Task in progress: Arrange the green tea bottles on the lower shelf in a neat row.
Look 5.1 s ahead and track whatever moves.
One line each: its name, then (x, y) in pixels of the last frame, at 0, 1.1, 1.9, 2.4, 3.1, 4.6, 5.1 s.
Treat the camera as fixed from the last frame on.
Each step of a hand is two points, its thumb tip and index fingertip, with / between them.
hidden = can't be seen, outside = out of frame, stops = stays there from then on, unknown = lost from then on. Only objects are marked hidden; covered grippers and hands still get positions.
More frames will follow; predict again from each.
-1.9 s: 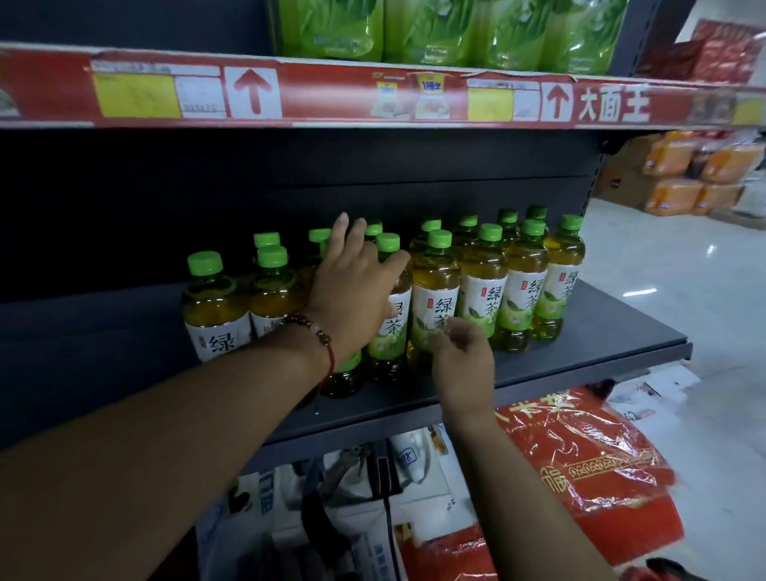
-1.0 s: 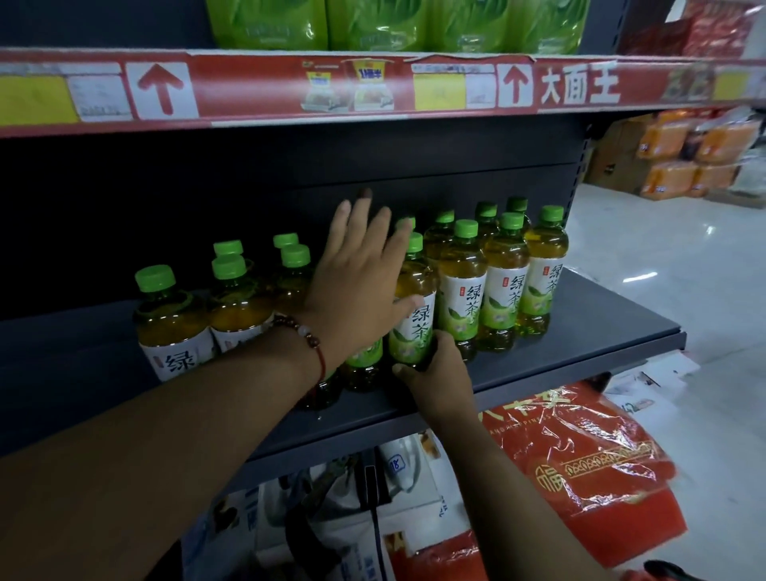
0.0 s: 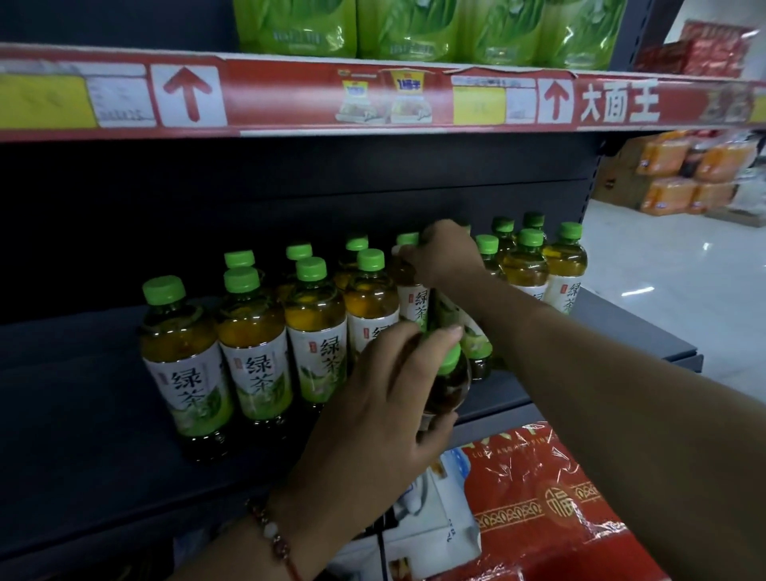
green tea bottle: (444, 383) (437, 323) (427, 321) (432, 314) stops
green tea bottle: (480, 317) (480, 317) (480, 317) (496, 312) (496, 309) (424, 349) (436, 349)
green tea bottle: (409, 285) hidden (402, 255) stops
green tea bottle: (458, 250) (458, 250) (458, 250) (458, 250) (458, 250) (454, 281) (446, 252)
left hand: (457, 415)/(455, 322) (426, 314)/(431, 247) (397, 317)/(414, 231) (414, 322)/(431, 243) (450, 308)/(439, 234) (433, 365)/(408, 314) (454, 370)/(427, 316)
right hand: (394, 246)/(417, 261) (416, 386)/(440, 344) (410, 383)/(432, 346) (425, 379)/(450, 346) (461, 352)/(489, 338) (432, 240)/(450, 247) (475, 348)/(456, 315)

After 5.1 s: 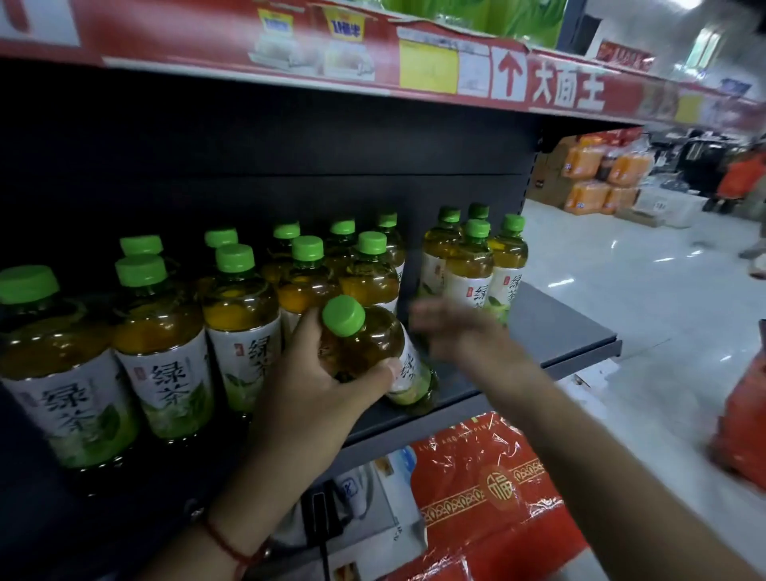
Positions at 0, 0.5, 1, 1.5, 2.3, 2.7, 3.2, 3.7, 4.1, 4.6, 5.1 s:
green tea bottle: (381, 350) (431, 301) (416, 301) (436, 283) stops
green tea bottle: (469, 273) (469, 273) (469, 273) (469, 273) (473, 301) (482, 353) (471, 348) (478, 345) (481, 339) (475, 336) (476, 317)
green tea bottle: (440, 252) (440, 252) (440, 252) (440, 252) (440, 252) (440, 252) (443, 258) (439, 258) (437, 243) (431, 240) (438, 235)
left hand: (401, 369)/(371, 311) (387, 319)/(374, 255) (378, 313)/(375, 221) (438, 299)/(451, 212) (457, 313)/(451, 231) (523, 384)/(483, 299) (510, 384)/(468, 296) (511, 382)/(476, 295) (517, 373)/(484, 286) (511, 361)/(477, 279) (517, 329)/(483, 275)
right hand: (422, 343)/(403, 309) (405, 354)/(423, 327) (391, 359)/(412, 327) (455, 307)/(450, 312) (469, 253)/(480, 244) (507, 229)/(493, 243) (432, 214)/(446, 231) (426, 230)/(431, 236) (439, 248)/(436, 225) (427, 251)/(440, 221) (455, 398)/(465, 337)

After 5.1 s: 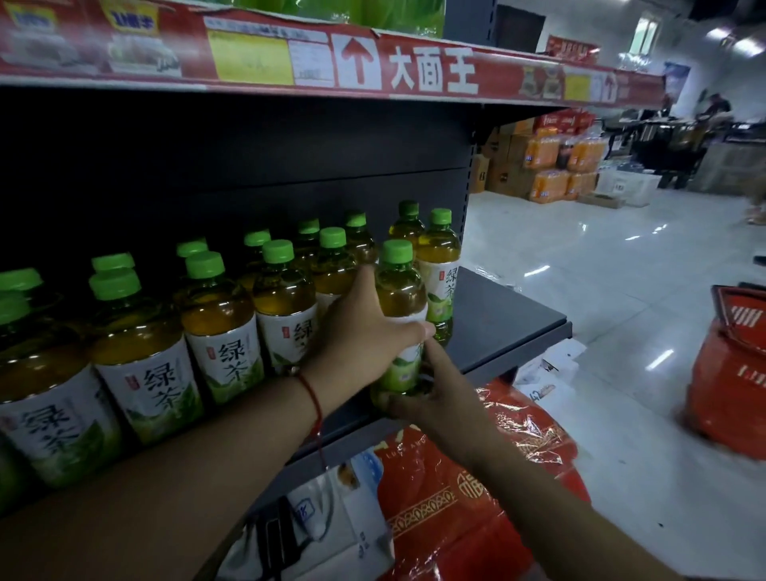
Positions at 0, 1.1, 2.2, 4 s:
green tea bottle: (400, 317) (391, 297) (405, 293) (405, 293)
green tea bottle: (437, 276) (437, 276) (449, 278) (428, 330)
green tea bottle: (407, 225) (407, 225) (407, 225) (402, 242)
left hand: (436, 326)/(400, 274) (358, 231)/(347, 220) (356, 241)/(342, 212) (423, 326)/(386, 304)
right hand: (386, 404)/(392, 339) (376, 353)/(398, 322) (417, 303)/(445, 284) (400, 310)/(416, 293)

